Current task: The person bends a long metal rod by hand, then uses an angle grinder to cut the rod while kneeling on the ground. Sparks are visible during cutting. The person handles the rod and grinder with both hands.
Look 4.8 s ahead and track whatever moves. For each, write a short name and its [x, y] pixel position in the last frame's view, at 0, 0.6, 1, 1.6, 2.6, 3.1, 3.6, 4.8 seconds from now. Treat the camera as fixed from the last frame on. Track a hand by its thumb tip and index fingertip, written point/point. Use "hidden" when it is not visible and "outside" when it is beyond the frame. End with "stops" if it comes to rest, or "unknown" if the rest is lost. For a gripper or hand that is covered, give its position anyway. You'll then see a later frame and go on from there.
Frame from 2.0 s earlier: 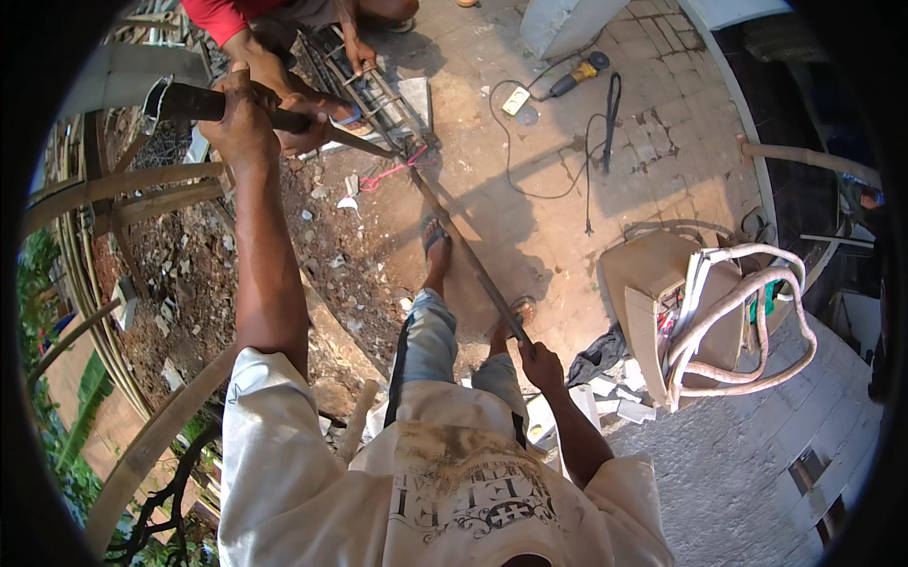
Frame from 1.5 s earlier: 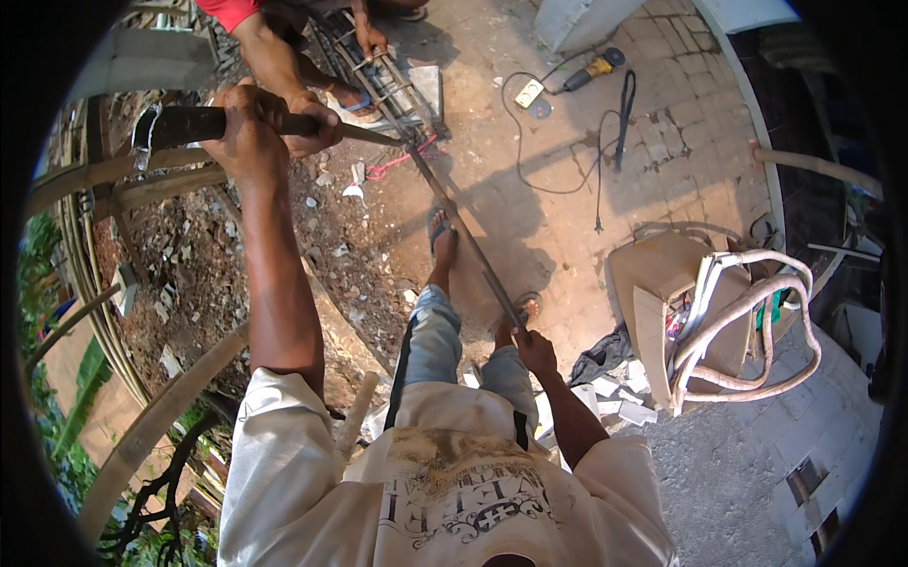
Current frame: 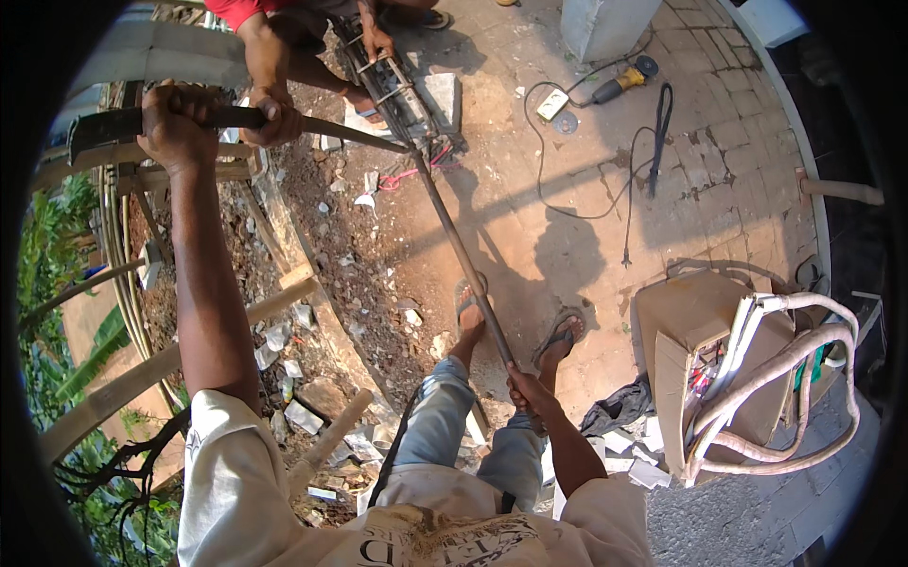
dark hollow metal pipe: [244, 118] [274, 123] [271, 118] [275, 123] [320, 123] [351, 147] [327, 168] [253, 132]
rusty rebar bending bar: [463, 258] [468, 271] [466, 290] [467, 293] [485, 326] [480, 309] [471, 282] [532, 207]
left hand: [164, 83]/[171, 111] [165, 68]/[181, 68] [161, 69]/[165, 93] [150, 81]/[155, 103] [178, 70]/[204, 44] [192, 80]/[225, 103] [188, 121]/[219, 134] [342, 65]/[297, 152]
right hand: [510, 364]/[514, 388] [513, 386]/[516, 368] [514, 388]/[491, 384] [514, 390]/[489, 389] [536, 436]/[520, 432] [526, 458]/[524, 454] [535, 471]/[549, 472] [760, 327]/[714, 345]

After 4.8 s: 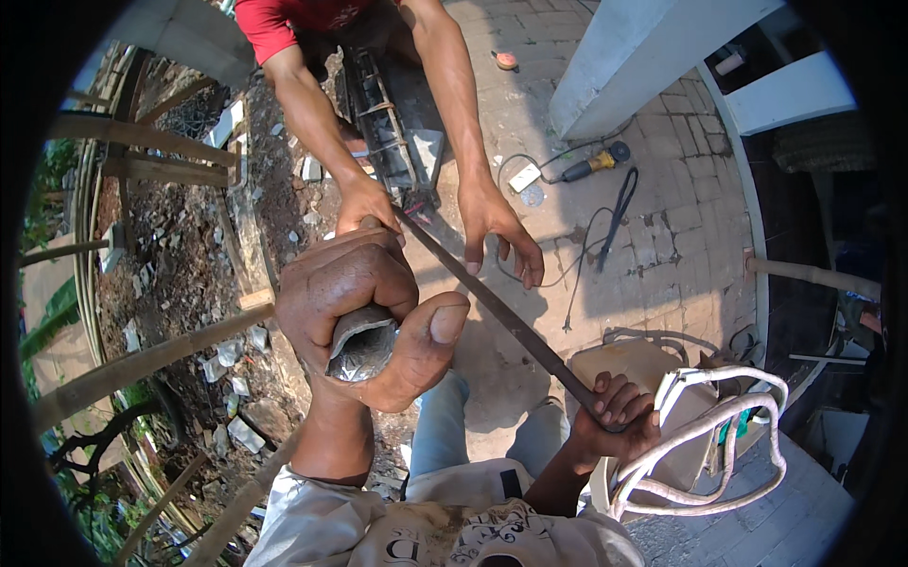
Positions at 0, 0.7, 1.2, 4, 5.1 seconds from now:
dark hollow metal pipe: [366, 305] [400, 310] [354, 235] [325, 279] [314, 303]
rusty rebar bending bar: [504, 312] [505, 327] [522, 219] [424, 60] [443, 69]
left hand: [453, 301]/[389, 317] [355, 403]/[399, 362] [437, 399]/[424, 374] [255, 469]/[299, 415] [235, 462]/[265, 458]
right hand: [662, 416]/[625, 425] [642, 428]/[613, 430] [726, 238]/[695, 270] outside outside

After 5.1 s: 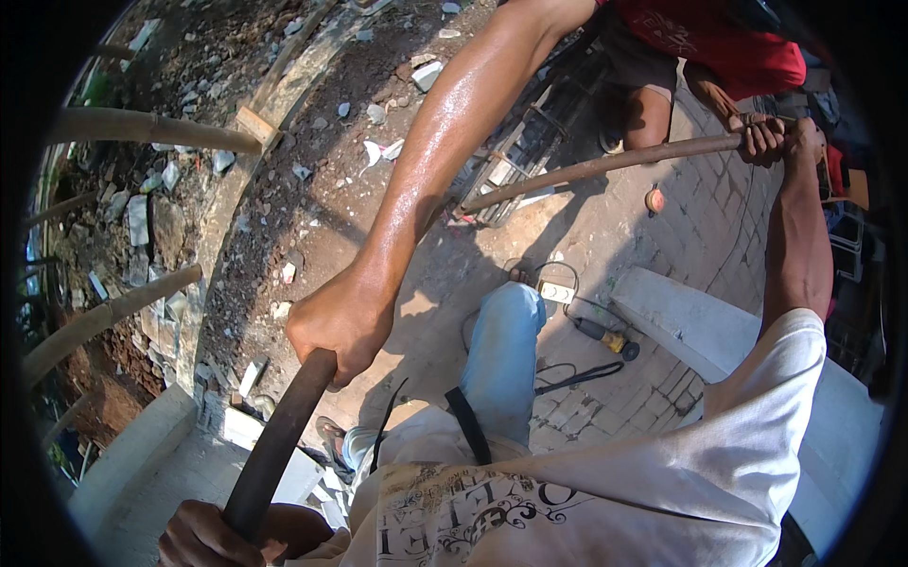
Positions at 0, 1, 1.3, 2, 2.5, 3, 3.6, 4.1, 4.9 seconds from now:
dark hollow metal pipe: [312, 380] hidden [394, 184] [211, 265] [206, 176] [216, 99] [209, 77] [220, 51] [258, 53]
rusty rebar bending bar: [624, 159] [742, 328] [662, 460] [272, 467] [111, 84] outside outside [116, 77] [769, 56]
right hand: [797, 115]/[797, 125] [808, 337]/[804, 352] outside outside/[265, 559] [94, 183]/[88, 115] unknown

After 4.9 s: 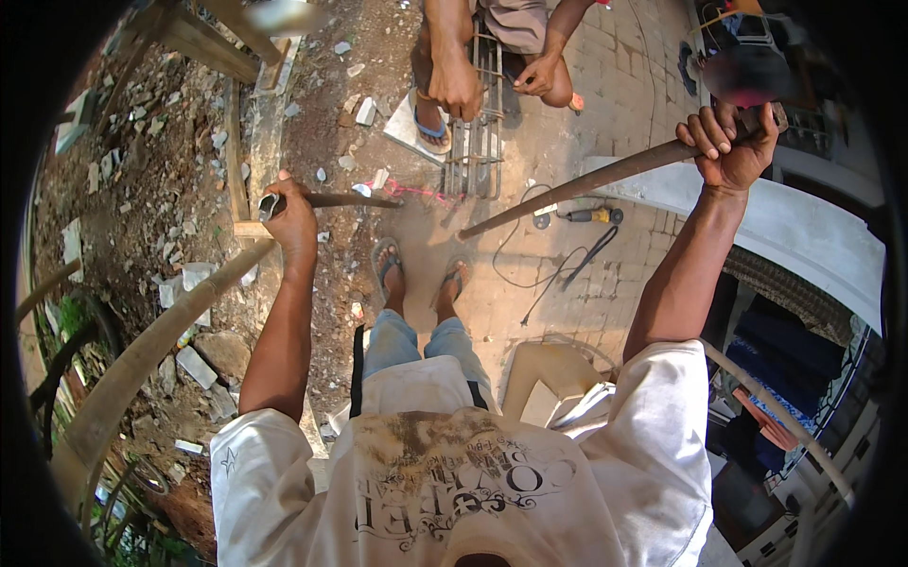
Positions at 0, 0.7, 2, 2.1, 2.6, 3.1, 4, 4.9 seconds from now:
dark hollow metal pipe: [329, 200] [403, 198] [412, 335] [400, 345] [340, 401] [346, 397] [363, 404] [381, 389]
rusty rebar bending bar: [617, 172] [530, 306] [484, 366] [473, 368] [454, 385] [446, 382] [444, 384] [483, 381]
left hand: [284, 173]/[297, 191] [381, 171]/[376, 192] [410, 343]/[406, 337] [400, 353]/[397, 347] [340, 404]/[342, 401] [352, 394]/[351, 391] [366, 406]/[365, 403] [356, 403]/[355, 394]
right hand: [767, 115]/[735, 148] [551, 310]/[538, 316] [494, 388]/[485, 378] [483, 392]/[474, 382] [461, 417]/[461, 420] [440, 416]/[456, 415] [436, 418]/[445, 416] [484, 431]/[486, 427]

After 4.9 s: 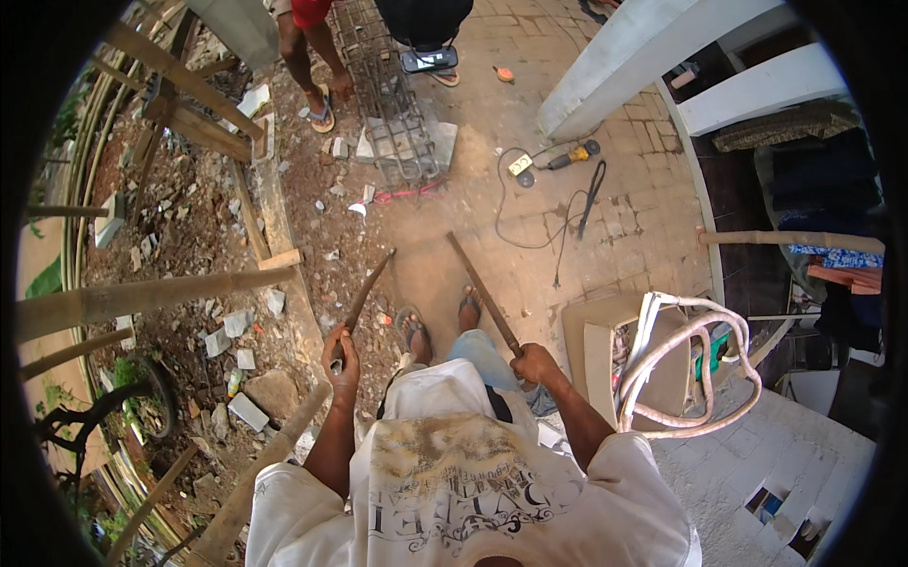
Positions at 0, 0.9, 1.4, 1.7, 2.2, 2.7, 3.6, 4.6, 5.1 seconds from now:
dark hollow metal pipe: [359, 301] [364, 244] [314, 216] [295, 226] [333, 245] [337, 215] [349, 219] stops
rusty rebar bending bar: [487, 298] [497, 203] [501, 97] [506, 77] [485, 110] stops
yellow and black angle grinder: [573, 156] [573, 156] [573, 156] [573, 156] [573, 156] [573, 156] [579, 159] [460, 186] [488, 212]
left hand: [345, 332]/[346, 328] [356, 255]/[358, 255] [290, 200]/[297, 205] [234, 263]/[246, 254] [348, 323]/[353, 309] [352, 262]/[364, 268] [473, 185]/[471, 192] [490, 205]/[486, 206] [498, 286]/[487, 274]
right hand: [514, 363]/[519, 363] [540, 282]/[543, 290] [521, 145]/[524, 149] [505, 107]/[505, 112] [489, 155]/[493, 160] [502, 171]/[508, 171] [569, 163]/[569, 168] [462, 238]/[474, 230] [483, 235]/[488, 228]

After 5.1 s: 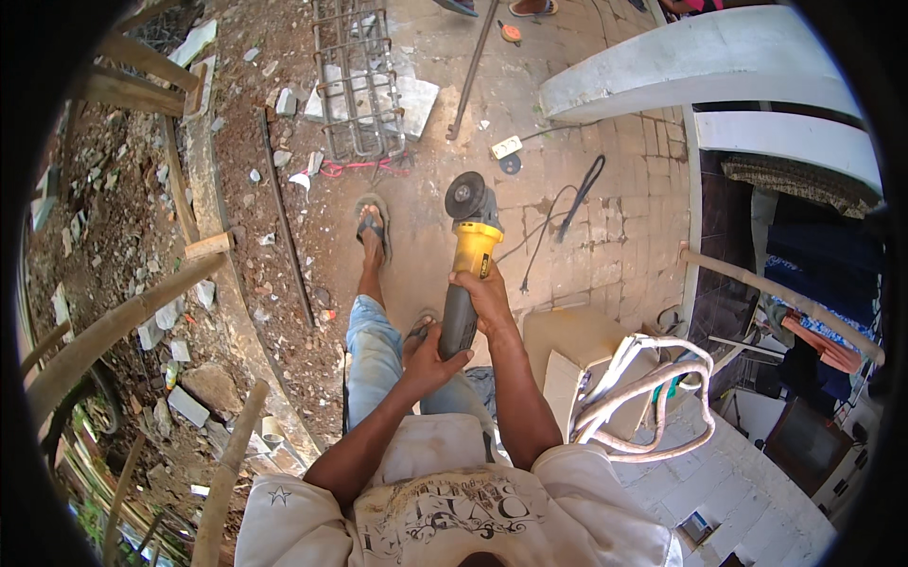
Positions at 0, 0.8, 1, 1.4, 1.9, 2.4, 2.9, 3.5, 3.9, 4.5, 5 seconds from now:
yellow and black angle grinder: [471, 262] [435, 197] [438, 196] [468, 204] [444, 208] [418, 188] [372, 170] [400, 143] [381, 160] [334, 141] [344, 136]
black power cord plug: [524, 285] [524, 285] [524, 285] [524, 285] [524, 285] [524, 281] [546, 235] [565, 185] [527, 160] [502, 150] [502, 150]
left hand: [468, 351]/[454, 322] [452, 255]/[443, 238] [445, 248]/[438, 233] [442, 249]/[438, 242] [427, 206]/[429, 203] [424, 207]/[422, 176] [384, 173]/[382, 164] [416, 157]/[394, 145] [380, 175]/[372, 157] [326, 151]/[324, 142] [339, 154]/[331, 144]
right hand: [456, 277]/[464, 263] [428, 202]/[440, 193] [427, 199]/[438, 189] [453, 199]/[469, 194] [442, 203]/[438, 197] [512, 284]/[524, 278] [548, 252]/[552, 226] [568, 188]/[574, 182] [530, 161]/[533, 162] [503, 150]/[507, 152] [502, 155]/[506, 155]

